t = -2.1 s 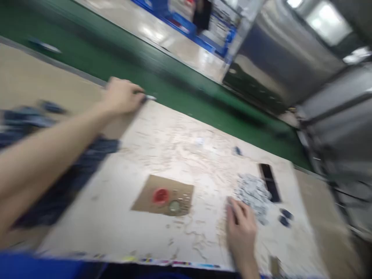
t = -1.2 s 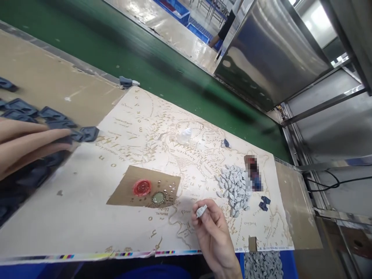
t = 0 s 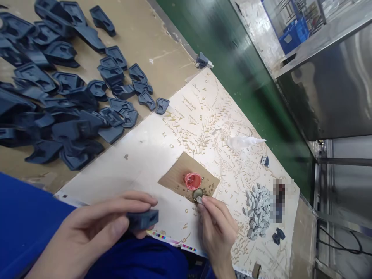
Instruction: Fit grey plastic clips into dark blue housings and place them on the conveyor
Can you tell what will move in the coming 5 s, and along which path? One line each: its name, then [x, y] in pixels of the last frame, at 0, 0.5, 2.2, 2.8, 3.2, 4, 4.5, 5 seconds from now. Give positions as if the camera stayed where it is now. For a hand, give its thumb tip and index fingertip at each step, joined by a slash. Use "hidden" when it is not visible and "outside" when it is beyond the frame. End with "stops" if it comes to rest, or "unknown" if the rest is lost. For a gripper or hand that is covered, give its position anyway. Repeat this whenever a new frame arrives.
dark blue housing: hidden [173, 222] [224, 43] hidden hidden hidden hidden hidden
grey plastic clip: [199, 199] [219, 212] [231, 56] hidden hidden hidden hidden hidden
dark blue housing: [162, 105] [162, 105] [162, 105] [184, 119] [194, 198] [143, 205] [154, 211] [166, 216]
grey plastic clip: hidden hidden hidden hidden [239, 226] [200, 199] [208, 203] [202, 200]
right hand: [204, 205]/[199, 200] [214, 210]/[212, 206] [251, 197]/[257, 194] unknown

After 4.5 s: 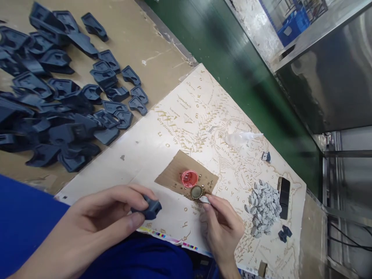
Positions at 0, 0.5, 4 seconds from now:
dark blue housing: [149, 207] [159, 213] [194, 39]
grey plastic clip: [204, 199] [197, 195] [185, 16]
right hand: [204, 201]/[203, 198] [202, 203]/[195, 198] [206, 201]/[204, 198]

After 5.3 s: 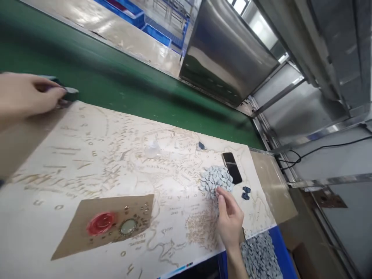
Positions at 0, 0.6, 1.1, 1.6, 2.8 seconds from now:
right hand: [219, 196]/[213, 191] [211, 180]/[207, 177] unknown

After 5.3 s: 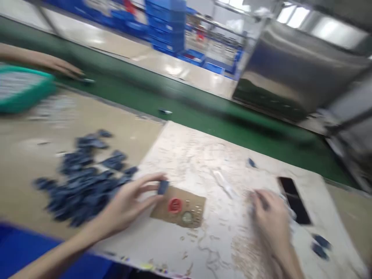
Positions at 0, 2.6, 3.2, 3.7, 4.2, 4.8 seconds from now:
dark blue housing: [163, 187] hidden [128, 220] [125, 222] [140, 223] [158, 234]
grey plastic clip: hidden [242, 219] [233, 221] [173, 211] [178, 215] [170, 234]
right hand: [248, 192]/[246, 196] [242, 222]/[238, 217] [231, 221]/[238, 219] [183, 217]/[173, 213] [181, 217]/[182, 214] [178, 238]/[174, 231]

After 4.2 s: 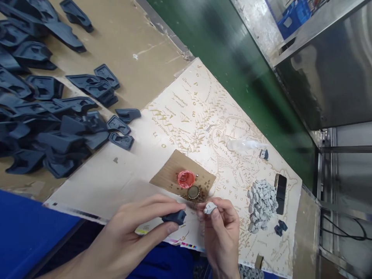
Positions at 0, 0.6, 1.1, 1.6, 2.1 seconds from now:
dark blue housing: [174, 217] [205, 245] [239, 143] [238, 50] [238, 50]
grey plastic clip: [210, 208] [228, 254] [224, 139] outside outside
dark blue housing: hidden hidden hidden [140, 117] [131, 132]
left hand: [183, 217]/[193, 210] [199, 241]/[217, 230] [240, 130]/[224, 119] [152, 122]/[158, 100] [135, 134]/[154, 124]
right hand: [212, 210]/[210, 204] [217, 243]/[220, 241] [255, 216]/[255, 199] [263, 184]/[256, 185] [257, 210]/[264, 205]

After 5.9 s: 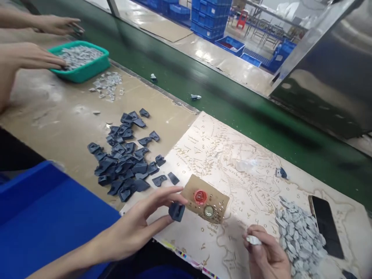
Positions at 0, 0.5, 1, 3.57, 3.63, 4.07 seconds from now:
dark blue housing: [176, 211] [169, 207] [162, 234] [206, 113] stops
grey plastic clip: [253, 240] [226, 222] [216, 223] [205, 109] stops
dark blue housing: [173, 178] [173, 178] [173, 178] hidden [180, 232] [177, 222]
grey plastic clip: hidden hidden hidden [261, 250] [251, 245] [232, 227]
left hand: [169, 212]/[181, 187] [162, 192]/[171, 197] [152, 219]/[154, 221] unknown
right hand: [253, 238]/[249, 235] [218, 214]/[213, 211] [212, 216]/[202, 208] [265, 255]/[258, 240] [256, 253]/[251, 235] [231, 226]/[224, 216]

